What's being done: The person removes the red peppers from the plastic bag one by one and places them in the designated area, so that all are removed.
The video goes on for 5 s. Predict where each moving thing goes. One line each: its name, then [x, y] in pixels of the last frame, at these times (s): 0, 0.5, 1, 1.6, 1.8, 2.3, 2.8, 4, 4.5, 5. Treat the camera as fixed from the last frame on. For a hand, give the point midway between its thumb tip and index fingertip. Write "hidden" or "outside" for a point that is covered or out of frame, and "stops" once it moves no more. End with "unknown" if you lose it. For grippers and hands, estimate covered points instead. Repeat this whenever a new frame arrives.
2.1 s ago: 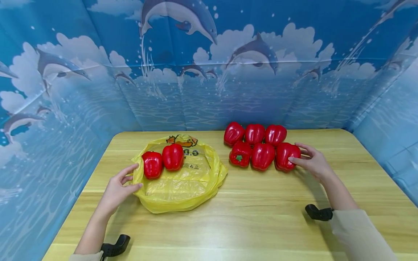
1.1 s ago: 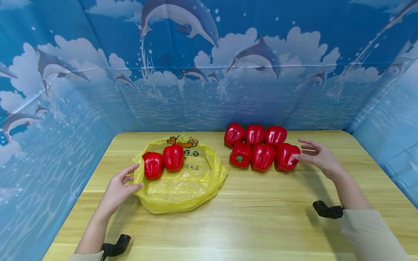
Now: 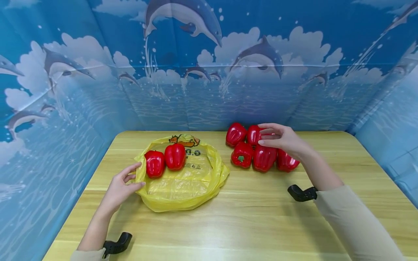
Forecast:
right hand: [265, 134] [231, 136] [206, 141] [187, 144] [184, 145] [182, 149] [182, 151] [181, 153] [183, 152] [186, 153]

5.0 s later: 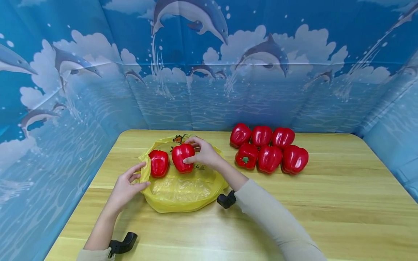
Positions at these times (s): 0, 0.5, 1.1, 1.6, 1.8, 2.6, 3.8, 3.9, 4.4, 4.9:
red bell pepper: [184, 158] [189, 159] [194, 160] [200, 163] [204, 164] [224, 169] [248, 179] [249, 179] [252, 180] [253, 180]
right hand: [190, 152] [196, 154] [202, 154] [209, 157] [213, 157] [233, 160] [258, 171] [259, 173] stops

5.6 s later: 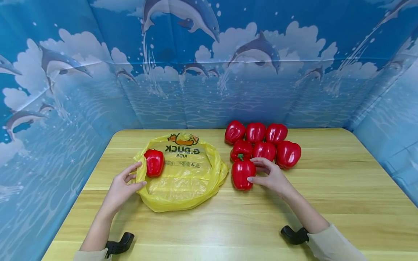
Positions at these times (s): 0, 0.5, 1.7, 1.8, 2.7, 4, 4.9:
right hand: [256, 169] [257, 166] [215, 148] [211, 147] [182, 145] [162, 155] [162, 158]

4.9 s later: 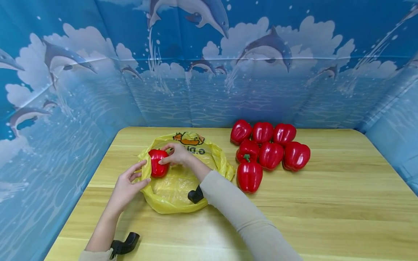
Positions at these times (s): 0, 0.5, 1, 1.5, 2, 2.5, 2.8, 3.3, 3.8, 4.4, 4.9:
red bell pepper: [159, 163] [161, 166] [164, 167] [168, 166] [175, 163] [186, 162] [196, 159] [213, 158] [230, 158] [249, 160] [264, 163]
right hand: [166, 157] [168, 160] [172, 161] [177, 159] [185, 156] [197, 153] [207, 151] [225, 149] [243, 150] [263, 153] [277, 156]

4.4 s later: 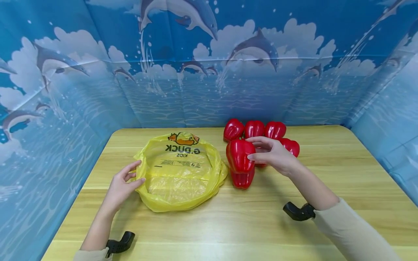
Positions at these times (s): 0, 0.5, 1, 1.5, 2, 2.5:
red bell pepper: [240, 156] [254, 159] [265, 166] [271, 174] [269, 180] [267, 180]
right hand: [254, 149] [267, 152] [279, 160] [284, 167] [282, 173] [281, 173]

